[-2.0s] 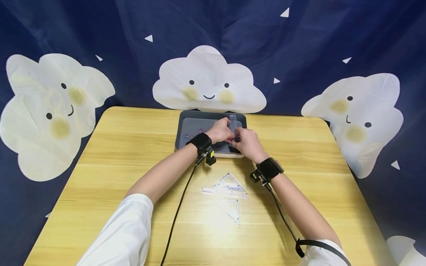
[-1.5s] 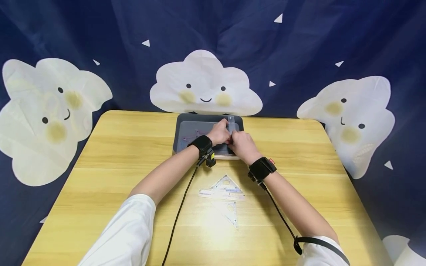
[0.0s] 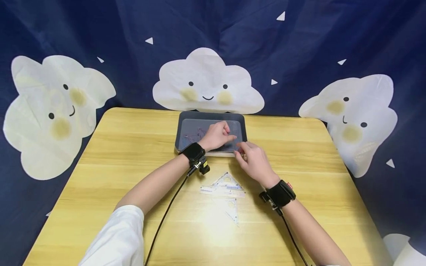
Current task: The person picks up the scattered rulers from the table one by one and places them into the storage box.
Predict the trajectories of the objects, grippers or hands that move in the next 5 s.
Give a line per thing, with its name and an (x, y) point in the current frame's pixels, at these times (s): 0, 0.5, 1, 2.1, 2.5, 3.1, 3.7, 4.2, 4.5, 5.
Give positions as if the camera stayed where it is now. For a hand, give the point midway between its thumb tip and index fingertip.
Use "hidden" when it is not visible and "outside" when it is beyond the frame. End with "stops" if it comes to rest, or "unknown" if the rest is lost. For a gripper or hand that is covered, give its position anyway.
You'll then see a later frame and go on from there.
blue-marked set square: (228, 184) (228, 184) (223, 185) (220, 185) (220, 184) (221, 173) (224, 167) (225, 155) (225, 148) (225, 138)
left hand: (232, 135) (224, 161) (212, 188) (215, 186) (219, 184) (216, 175) (215, 162) (218, 151) (220, 142) (221, 131)
right hand: (235, 151) (227, 174) (226, 191) (222, 192) (223, 188) (224, 171) (226, 163) (228, 152) (229, 146) (229, 135)

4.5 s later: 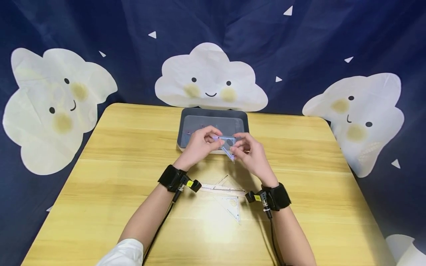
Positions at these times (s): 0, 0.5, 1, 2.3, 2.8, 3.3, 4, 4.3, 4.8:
blue-marked set square: (228, 146) (228, 136) (231, 131) (230, 131) stops
left hand: (223, 140) (224, 129) (226, 124) (231, 128) (232, 132) (232, 126) (227, 158) (228, 184) (221, 188)
right hand: (232, 144) (232, 133) (235, 127) (235, 124) (249, 116) (247, 116) (236, 155) (232, 180) (236, 188)

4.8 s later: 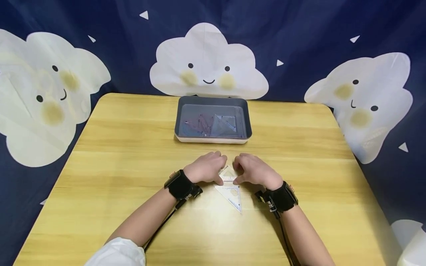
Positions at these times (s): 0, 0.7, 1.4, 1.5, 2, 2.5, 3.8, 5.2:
faint transparent set square: (228, 174) (229, 171) (226, 155) (225, 153) (218, 140) (213, 131) (206, 123) (198, 111)
left hand: (221, 179) (223, 175) (218, 157) (217, 155) (212, 141) (206, 133) (205, 120) (194, 109)
right hand: (237, 179) (237, 178) (232, 161) (231, 159) (225, 144) (219, 135) (214, 124) (208, 110)

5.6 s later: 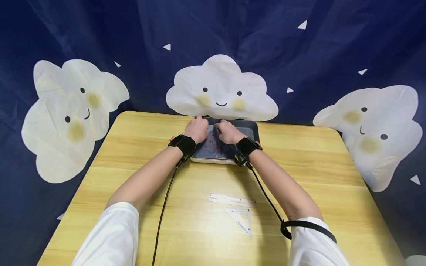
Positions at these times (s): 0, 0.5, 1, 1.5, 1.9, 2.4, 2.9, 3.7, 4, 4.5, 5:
clear straight ruler with blue dots: (232, 200) (232, 200) (232, 200) (232, 200) (232, 200) (232, 200) (238, 205) (234, 193) (232, 184) (231, 163) (226, 149)
left hand: (205, 129) (204, 128) (198, 124) (200, 142) (218, 166) (229, 191) (225, 203) (226, 193) (225, 183) (221, 165) (213, 148)
right hand: (217, 129) (214, 131) (227, 134) (244, 166) (247, 180) (245, 198) (253, 209) (245, 199) (243, 190) (240, 168) (236, 151)

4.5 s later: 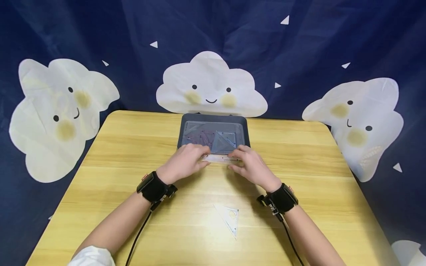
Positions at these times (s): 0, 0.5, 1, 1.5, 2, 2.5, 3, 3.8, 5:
clear straight ruler with blue dots: (220, 158) (215, 145) (214, 128) stops
left hand: (209, 161) (202, 144) (202, 129) (202, 124) (199, 122) (200, 123) (204, 126) (218, 150) (229, 221)
right hand: (229, 163) (225, 147) (221, 132) (222, 129) (221, 127) (224, 132) (226, 131) (228, 152) (234, 222)

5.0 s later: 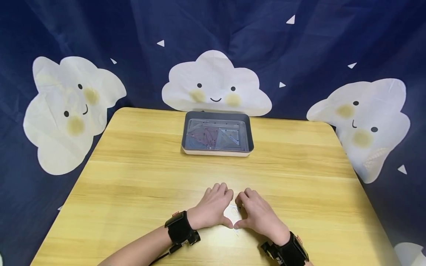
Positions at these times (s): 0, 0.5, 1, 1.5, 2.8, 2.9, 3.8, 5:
clear set square with blue dots: (233, 212) (233, 215) (233, 214) (229, 207) (214, 166) (212, 163) (206, 146) (202, 131)
left hand: (231, 217) (231, 218) (231, 216) (229, 202) (215, 165) (213, 163) (203, 145) (196, 130)
right hand: (237, 218) (236, 221) (234, 223) (232, 208) (222, 165) (221, 162) (212, 148) (209, 129)

